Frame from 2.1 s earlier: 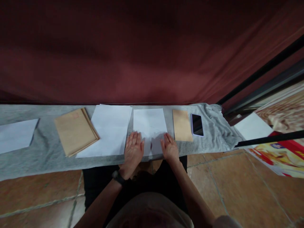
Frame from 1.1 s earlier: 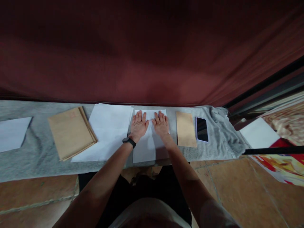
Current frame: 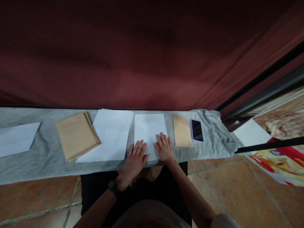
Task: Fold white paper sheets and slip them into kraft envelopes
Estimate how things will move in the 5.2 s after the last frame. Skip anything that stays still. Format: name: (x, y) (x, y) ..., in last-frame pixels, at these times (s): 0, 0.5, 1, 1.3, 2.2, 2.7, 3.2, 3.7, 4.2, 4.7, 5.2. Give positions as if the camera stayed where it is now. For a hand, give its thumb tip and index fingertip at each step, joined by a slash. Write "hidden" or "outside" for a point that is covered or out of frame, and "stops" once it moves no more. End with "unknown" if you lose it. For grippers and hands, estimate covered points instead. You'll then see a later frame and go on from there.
left hand: (146, 155)/(147, 144) (140, 161)/(146, 152) (137, 155)/(138, 157) (133, 144)/(133, 146) (134, 135)/(131, 130) (134, 138)/(133, 131) (136, 138)/(137, 133) (146, 138)/(145, 129) (148, 135)/(145, 126) (148, 130)/(146, 122) (145, 131)/(145, 123)
right hand: (156, 145)/(157, 136) (159, 154)/(158, 145) (164, 158)/(162, 148) (167, 148)/(164, 147) (167, 132)/(166, 134) (166, 134)/(166, 136) (159, 135)/(159, 129) (150, 137)/(150, 129) (155, 135)/(158, 127) (155, 135)/(158, 127) (147, 130)/(147, 124)

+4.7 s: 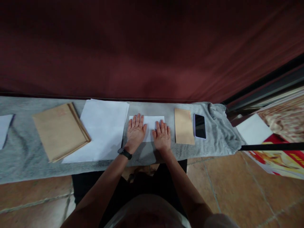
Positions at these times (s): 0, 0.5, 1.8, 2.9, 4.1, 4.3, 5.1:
left hand: (146, 125)/(144, 116) (143, 127)/(143, 117) (145, 134)/(143, 124) (144, 150)/(145, 139) (155, 151)/(155, 140) (151, 148)/(150, 137) (146, 144)/(144, 133)
right hand: (154, 131)/(158, 122) (145, 125)/(145, 118) (156, 132)/(162, 123) (148, 149)/(149, 139) (159, 150)/(163, 139) (158, 148)/(161, 138) (161, 132)/(163, 125)

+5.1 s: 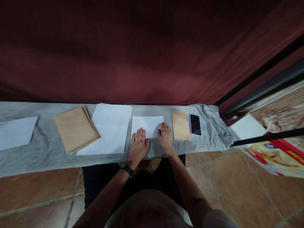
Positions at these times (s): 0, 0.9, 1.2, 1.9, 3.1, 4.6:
white paper sheet: (148, 127) (155, 116) (153, 120) (151, 131) stops
left hand: (147, 140)/(145, 130) (146, 140)/(143, 130) (134, 139)/(135, 131) (158, 137)/(160, 130) (153, 131)/(154, 124) (140, 146)/(146, 138)
right hand: (160, 130)/(162, 124) (167, 123)/(166, 122) (161, 134)/(156, 130) (157, 148)/(152, 144) (157, 148)/(152, 143) (165, 145)/(157, 140)

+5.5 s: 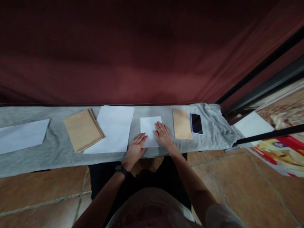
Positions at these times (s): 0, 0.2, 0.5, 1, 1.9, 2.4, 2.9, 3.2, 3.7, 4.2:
left hand: (142, 146)/(148, 137) (142, 146)/(148, 137) (142, 146)/(148, 137) (143, 146)/(148, 137) (142, 143)/(147, 140) (140, 139)/(146, 134) (141, 133)/(141, 135) (140, 130)/(140, 130) (141, 133)/(141, 131) (138, 132)/(138, 129)
right hand: (155, 132)/(155, 125) (158, 131)/(158, 124) (158, 138)/(157, 130) (157, 147)/(154, 140) (166, 143)/(160, 139) (166, 142)/(160, 135) (163, 134)/(160, 133) (165, 130)/(163, 130) (162, 134)/(163, 127) (162, 141)/(157, 134)

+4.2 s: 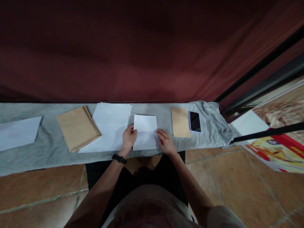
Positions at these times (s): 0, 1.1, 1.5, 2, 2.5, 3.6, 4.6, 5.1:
left hand: (136, 130)/(136, 127) (133, 141)/(137, 134) (138, 138)/(138, 138) (141, 142)/(143, 141) (140, 139)/(140, 136) (148, 137)/(144, 128) (145, 136)/(141, 127) (145, 136)/(141, 127)
right hand: (160, 139)/(155, 133) (157, 142)/(152, 137) (157, 137)/(155, 138) (156, 139)/(153, 138) (155, 138)/(153, 138) (155, 132)/(154, 132) (155, 134)/(153, 127) (150, 135)/(149, 128)

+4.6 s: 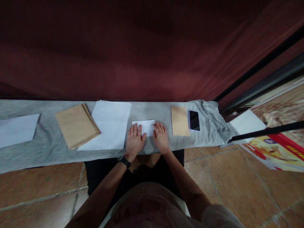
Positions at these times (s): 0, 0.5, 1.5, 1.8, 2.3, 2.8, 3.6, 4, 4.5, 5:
left hand: (145, 134)/(140, 126) (144, 134)/(141, 126) (148, 142)/(149, 133) (150, 143)/(150, 134) (150, 144)/(151, 134) (150, 143)/(151, 134) (150, 143)/(151, 134) (146, 140)/(140, 129) (152, 137)/(154, 129) (149, 133)/(146, 123)
right hand: (155, 132)/(153, 125) (150, 134)/(149, 126) (150, 138)/(148, 131) (152, 139)/(150, 132) (153, 140)/(151, 133) (153, 140)/(151, 133) (153, 140)/(151, 132) (153, 138)/(155, 131) (154, 139)/(154, 131) (155, 136)/(154, 129)

